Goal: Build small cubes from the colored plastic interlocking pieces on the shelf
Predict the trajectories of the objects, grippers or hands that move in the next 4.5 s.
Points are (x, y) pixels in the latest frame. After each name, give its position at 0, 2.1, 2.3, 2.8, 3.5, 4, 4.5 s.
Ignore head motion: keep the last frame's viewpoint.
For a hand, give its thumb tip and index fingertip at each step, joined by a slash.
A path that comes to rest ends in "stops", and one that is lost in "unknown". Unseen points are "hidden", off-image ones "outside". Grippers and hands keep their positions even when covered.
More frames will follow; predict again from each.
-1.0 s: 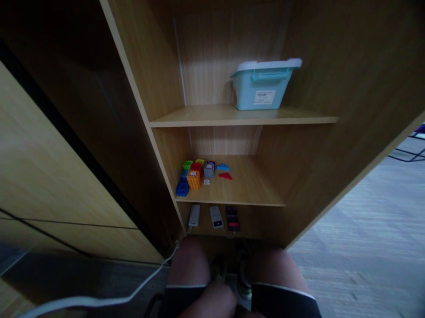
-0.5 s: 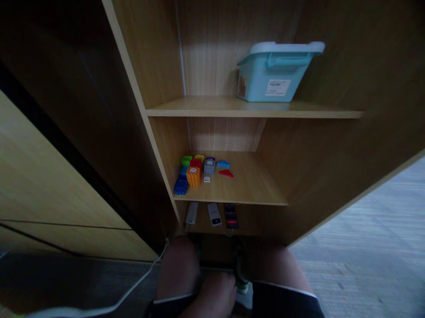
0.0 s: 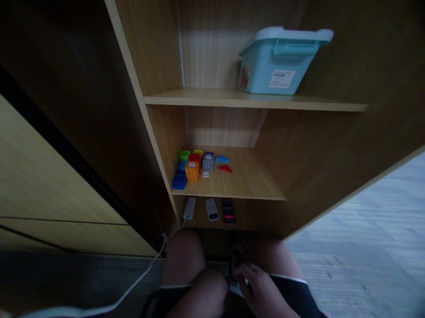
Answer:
right hand: (241, 279)/(235, 281) (237, 265)/(233, 270) (237, 241)/(231, 246) (241, 247)/(237, 250) (239, 247)/(237, 253) stops

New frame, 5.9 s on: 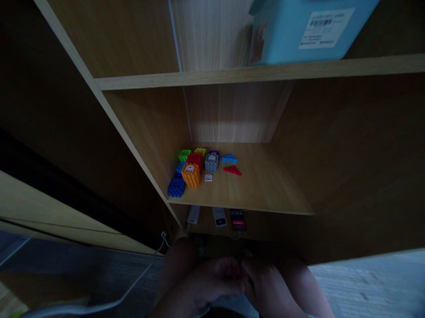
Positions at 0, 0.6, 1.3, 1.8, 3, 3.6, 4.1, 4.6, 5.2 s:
pile of colored interlocking pieces: (195, 167) (195, 167) (195, 167) (195, 167) (195, 163) (212, 149) (223, 148) (215, 149) (229, 154)
red triangular piece: (232, 170) (232, 170) (232, 170) (232, 170) (227, 169) (229, 170) (231, 170) (243, 173) (243, 173)
left hand: (248, 292)/(240, 280) (250, 280)/(241, 277) (248, 283)/(239, 282) (257, 298)/(247, 287) (204, 185)/(176, 170) (225, 158)/(208, 149) (212, 143)/(211, 139) (203, 138)/(196, 137) (225, 148)/(220, 143)
right hand: (246, 272)/(245, 282) (245, 269)/(249, 277) (242, 269)/(247, 276) (250, 271)/(254, 278) (235, 167)/(235, 165) (236, 172)/(236, 164) (237, 170)/(235, 165) (221, 153)/(227, 139) (236, 146)/(245, 134)

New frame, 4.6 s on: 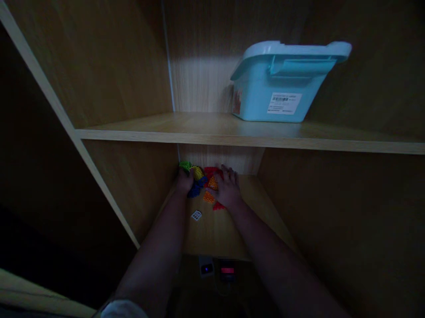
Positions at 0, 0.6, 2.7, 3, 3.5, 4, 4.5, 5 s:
pile of colored interlocking pieces: (204, 180) (219, 186) (225, 181) (227, 182) (226, 184) (230, 180) stops
left hand: (193, 168)/(185, 167) (214, 180)/(210, 174) (209, 181)/(208, 177) unknown
right hand: (210, 187)/(216, 172) (225, 179)/(233, 167) (231, 178)/(232, 171) (244, 176)/(253, 173) (242, 166)/(240, 168) (217, 207)/(225, 216) (234, 184)/(238, 176) (242, 179)/(250, 172)

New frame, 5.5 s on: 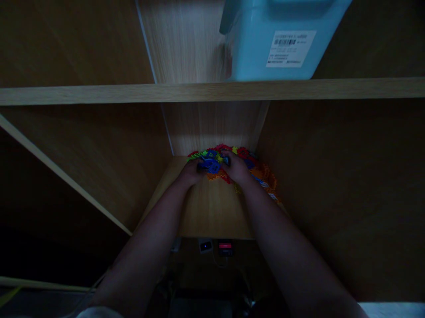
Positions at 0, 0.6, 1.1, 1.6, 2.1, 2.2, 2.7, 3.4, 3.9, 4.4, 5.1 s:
light blue square piece: hidden hidden hidden hidden hidden (168, 186) (179, 198) stops
light blue square piece: hidden hidden hidden hidden hidden hidden hidden hidden (212, 169) (217, 175) (213, 182)
left hand: (206, 171)/(205, 164) (200, 165)/(201, 161) (218, 173)/(208, 186) (224, 183)/(226, 185) (187, 172)/(188, 176) (177, 176)/(178, 176) (184, 182)/(185, 182) (189, 185)/(189, 187) (189, 185)/(190, 187) (191, 185)/(191, 188) (192, 192)/(190, 186)
right hand: (223, 163)/(221, 152) (229, 160)/(227, 153) (230, 158)/(227, 155) (230, 156)/(225, 157) (185, 190)/(181, 191) (206, 177)/(198, 175) (213, 174)/(215, 171) (228, 164)/(227, 160) (213, 177)/(215, 181) (217, 177)/(213, 173) (217, 176)/(216, 175)

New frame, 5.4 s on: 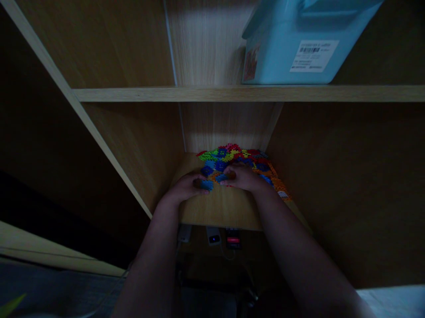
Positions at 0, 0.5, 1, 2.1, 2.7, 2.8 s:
light blue square piece: (222, 178) (221, 175) (222, 174) (216, 174) (211, 180) (209, 182)
dark blue square piece: (207, 170) (207, 170) (196, 171) hidden hidden hidden
left hand: (209, 193)/(208, 182) (210, 181)/(211, 178) (197, 177)/(198, 172) (200, 176)/(197, 176) (196, 173)/(198, 172) (196, 174)/(198, 173)
right hand: (222, 182)/(225, 175) (224, 181)/(225, 176) (225, 180)/(226, 177) (220, 180)/(219, 178) (213, 189)/(214, 183) (212, 191)/(213, 185)

